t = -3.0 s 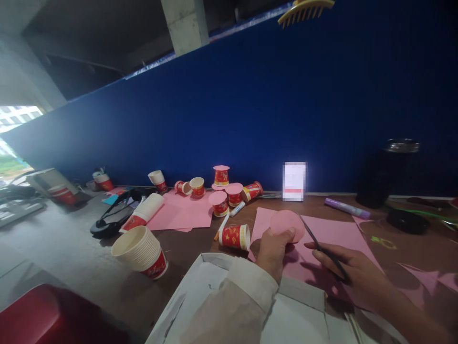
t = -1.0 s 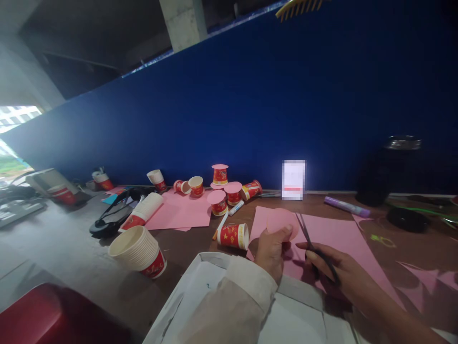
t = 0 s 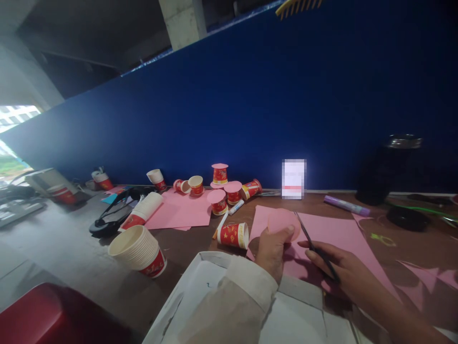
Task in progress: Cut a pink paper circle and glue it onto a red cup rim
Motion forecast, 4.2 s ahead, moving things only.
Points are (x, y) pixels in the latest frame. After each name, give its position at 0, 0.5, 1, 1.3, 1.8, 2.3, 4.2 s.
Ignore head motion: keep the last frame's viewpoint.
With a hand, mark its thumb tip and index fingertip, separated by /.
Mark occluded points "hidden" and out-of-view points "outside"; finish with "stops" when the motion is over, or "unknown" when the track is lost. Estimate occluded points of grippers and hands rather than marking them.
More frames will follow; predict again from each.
right hand: (305, 246)/(299, 244) (306, 252)/(299, 246) (308, 247)/(300, 244) (306, 250)/(297, 247) (308, 253)/(302, 249) (309, 253)/(304, 253) (311, 251)/(303, 249)

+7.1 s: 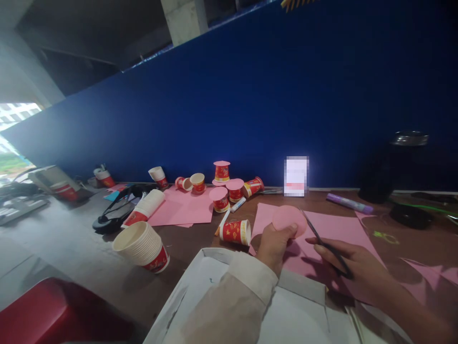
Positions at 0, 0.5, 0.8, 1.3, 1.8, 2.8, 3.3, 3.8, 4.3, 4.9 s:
left hand: (300, 224)/(294, 225) (299, 223)/(292, 225) (299, 223)/(291, 225) (297, 221)/(291, 224) (296, 220)/(289, 225) (293, 218)/(287, 220) (295, 219)/(289, 222) stops

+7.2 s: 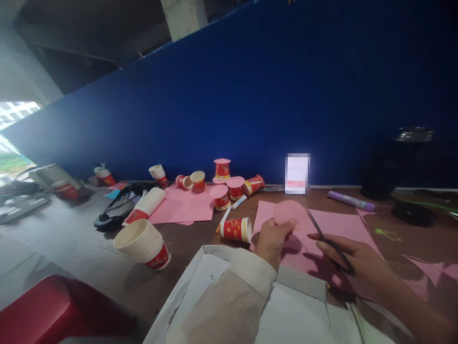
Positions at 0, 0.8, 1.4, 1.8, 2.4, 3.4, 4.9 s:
left hand: (300, 219)/(290, 224) (300, 219)/(291, 225) (298, 217)/(289, 224) (297, 216)/(288, 224) (296, 216)/(288, 221) (295, 216)/(285, 217) (298, 219)/(293, 212)

